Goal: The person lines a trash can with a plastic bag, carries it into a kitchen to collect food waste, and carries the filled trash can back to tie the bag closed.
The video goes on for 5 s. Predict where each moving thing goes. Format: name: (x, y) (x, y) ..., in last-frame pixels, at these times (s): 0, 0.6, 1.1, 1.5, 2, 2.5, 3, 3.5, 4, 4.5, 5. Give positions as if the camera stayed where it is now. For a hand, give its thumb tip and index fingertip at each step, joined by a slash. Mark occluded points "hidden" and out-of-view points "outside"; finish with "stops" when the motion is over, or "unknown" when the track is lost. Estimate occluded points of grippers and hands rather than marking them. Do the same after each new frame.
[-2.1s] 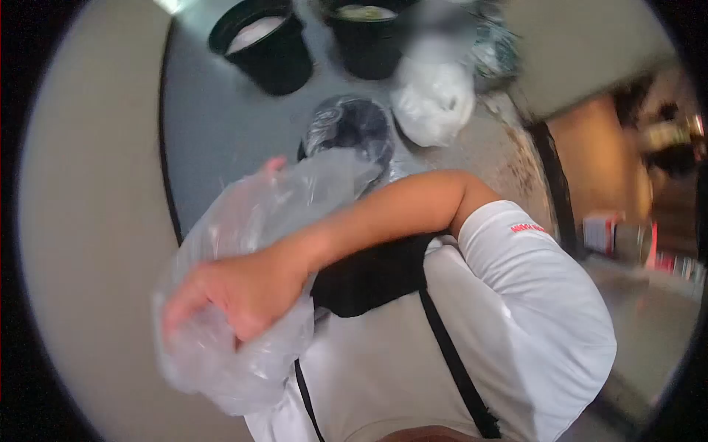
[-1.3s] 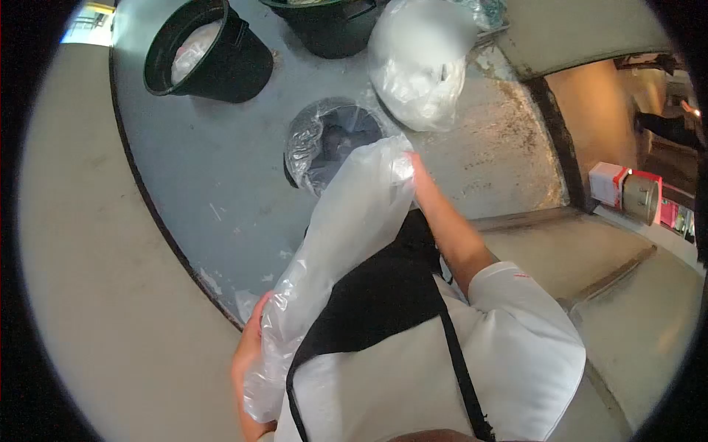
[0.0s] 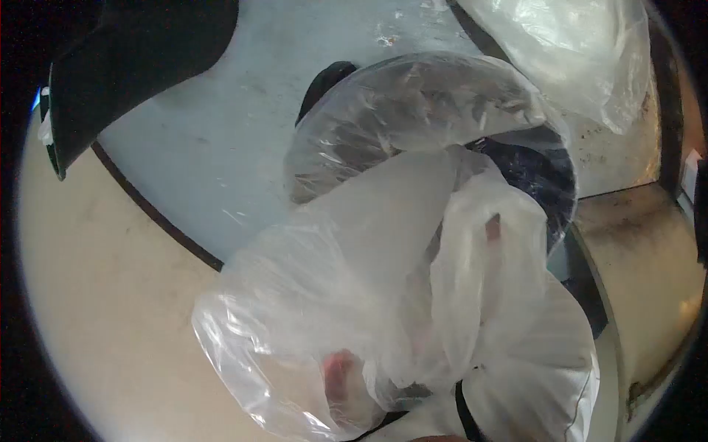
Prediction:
clear plastic bag: (382, 282) (404, 271) (423, 317) (441, 318) (439, 224) (456, 235) (438, 189) (438, 189) (446, 174) (460, 131) (477, 115)
left hand: (297, 395)/(319, 348) outside/(281, 416) (269, 328)/(270, 317) (253, 337)/(210, 324) (255, 104)/(245, 108) (296, 328)/(295, 314) (341, 296)/(348, 287) (358, 299)/(370, 290) (412, 317)/(388, 305) (477, 249)/(462, 240) (469, 214)/(469, 198)
right hand: (413, 140)/(404, 141) (494, 197)/(472, 186) (585, 258)/(586, 244) (634, 326)/(667, 254) (578, 72)/(580, 86) (620, 200)/(594, 193) (588, 194)/(590, 196) (576, 224)/(575, 212) (566, 224)/(571, 205) (489, 217)/(495, 202) (512, 276)/(513, 270)

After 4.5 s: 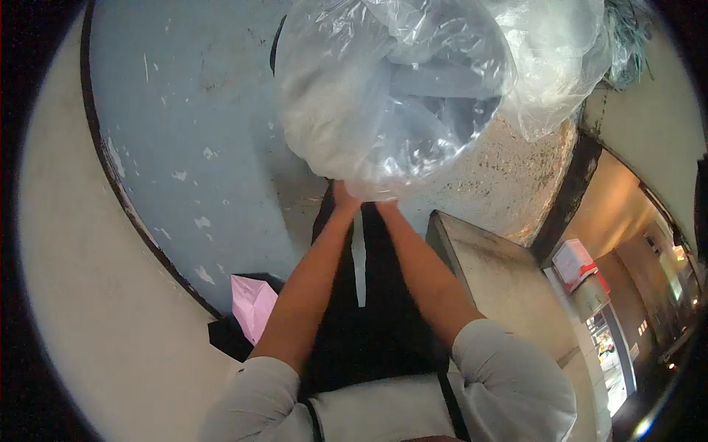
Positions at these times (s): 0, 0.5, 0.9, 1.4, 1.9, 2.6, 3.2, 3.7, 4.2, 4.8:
clear plastic bag: (389, 88) (415, 72) (401, 67) (429, 81) (407, 97) (420, 90) (406, 95) (413, 91) (415, 84) (395, 89)
left hand: (364, 173)/(355, 157) (371, 139)/(373, 132) (327, 135)/(332, 134) (384, 130)/(387, 124) (348, 136)/(354, 129) (353, 133)/(351, 134) (352, 138)/(355, 136) (352, 126)/(364, 125) (356, 124)/(361, 125) (326, 113)/(331, 110)
right hand: (372, 174)/(384, 164) (391, 210)/(392, 206) (356, 181)/(357, 177) (346, 151)/(350, 148) (338, 129)/(341, 124) (363, 113)/(366, 105) (345, 144)/(345, 130) (342, 129)/(343, 121) (338, 92)/(339, 84) (316, 119)/(317, 111)

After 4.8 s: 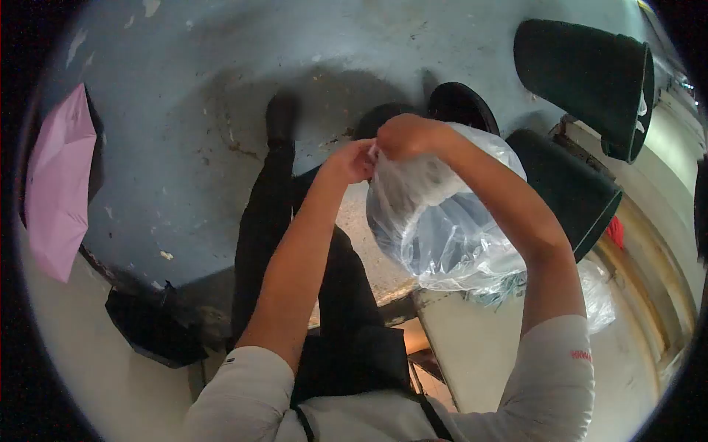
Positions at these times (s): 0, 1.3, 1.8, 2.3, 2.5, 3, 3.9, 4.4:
clear plastic bag: (442, 212) (437, 209) (439, 206) (436, 206) (501, 224) (450, 197) (517, 299) (508, 339)
black trash can: (437, 196) (437, 196) (437, 196) (437, 196) (437, 196) (432, 192) (486, 278) (490, 319)
left hand: (372, 143)/(377, 147) (385, 140)/(378, 138) (381, 137)/(389, 138) (366, 153)/(365, 150) (312, 156)/(307, 146) (158, 259)/(163, 257) (537, 323)/(543, 331) (510, 359)/(516, 352)
right hand: (392, 154)/(393, 149) (390, 136)/(390, 132) (387, 139)/(390, 136) (389, 123)/(393, 121) (469, 57)/(466, 43) (447, 263)/(432, 256) (466, 367)/(450, 359) (455, 401)/(435, 393)

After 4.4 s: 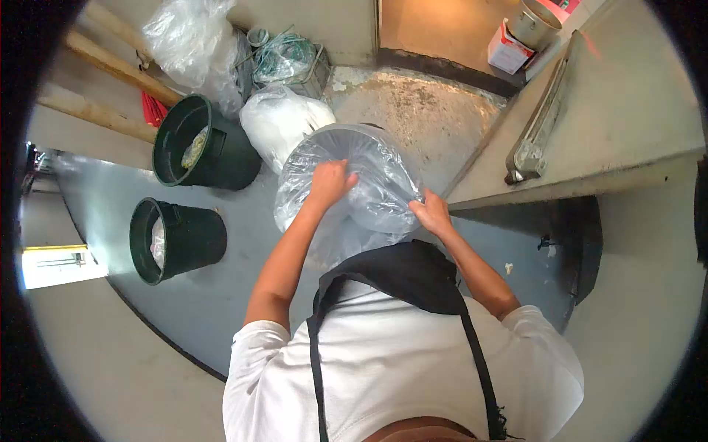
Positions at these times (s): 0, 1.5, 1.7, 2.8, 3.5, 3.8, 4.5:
clear plastic bag: (351, 193) (440, 59) (458, 41) outside outside outside outside
black trash can: (354, 193) (438, 69) (454, 51) outside outside outside outside
left hand: (354, 176)/(345, 167) (451, 42)/(451, 45) (443, 9)/(447, 11) (460, 18)/(460, 20) outside outside outside
right hand: (412, 204)/(421, 193) (482, 84)/(489, 91) (490, 81)/(494, 86) outside outside outside outside

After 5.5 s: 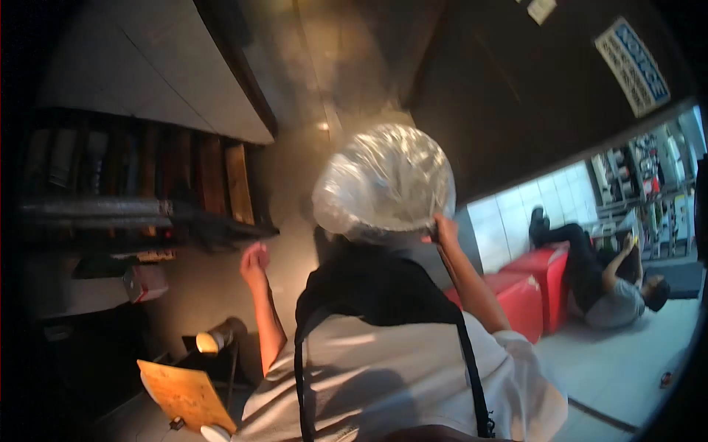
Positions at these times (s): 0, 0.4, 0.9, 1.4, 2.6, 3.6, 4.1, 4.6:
clear plastic bag: (385, 183) (367, 224) (416, 183) (412, 153) (406, 159) (331, 146) (388, 129) (373, 107)
black trash can: (385, 197) (357, 243) (413, 199) (415, 167) (410, 187) (331, 163) (380, 143) (345, 134)
clear plastic strip curtain: (326, 61) (326, 61) (342, 30) (205, 69) hidden hidden hidden hidden
left hand: (252, 249)/(258, 244) (194, 258)/(203, 251) (425, 16)/(401, 11) outside (136, 372)/(74, 326) (210, 270)/(200, 270) (163, 260)/(160, 261) (122, 194)/(122, 194)
right hand: (434, 212)/(431, 216) (411, 272)/(412, 265) (461, 217)/(452, 218) (454, 182)/(450, 183) (451, 176)/(442, 184) (339, 170)/(337, 182) (374, 147)/(370, 156) (364, 125)/(367, 141)

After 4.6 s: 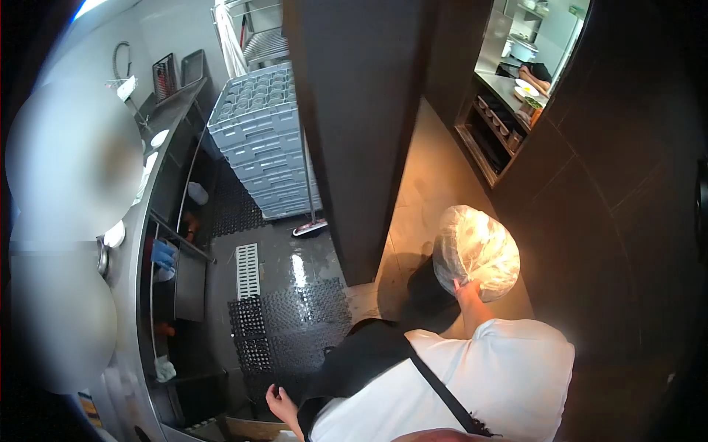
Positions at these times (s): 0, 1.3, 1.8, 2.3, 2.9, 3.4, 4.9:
clear plastic bag: (477, 253) (384, 286) (302, 286) (263, 245) (294, 211) (310, 222) (287, 213)
black trash can: (456, 276) (360, 295) (295, 295) (260, 250) (292, 214) (308, 224) (287, 215)
long-handled floor brush: (306, 171) (306, 171) (306, 171) (306, 171) (306, 171) (306, 171) (279, 120)
left hand: (280, 389)/(272, 385) (192, 264)/(194, 263) (191, 274)/(192, 276) (223, 251)/(232, 263) (250, 265)/(251, 272) (291, 245)/(276, 245) (264, 200)/(255, 190)
right hand: (477, 277)/(472, 280) (377, 321)/(373, 324) (305, 320)/(310, 326) (283, 267)/(289, 273) (324, 210)/(336, 207) (346, 315)/(351, 315) (305, 114)/(316, 108)

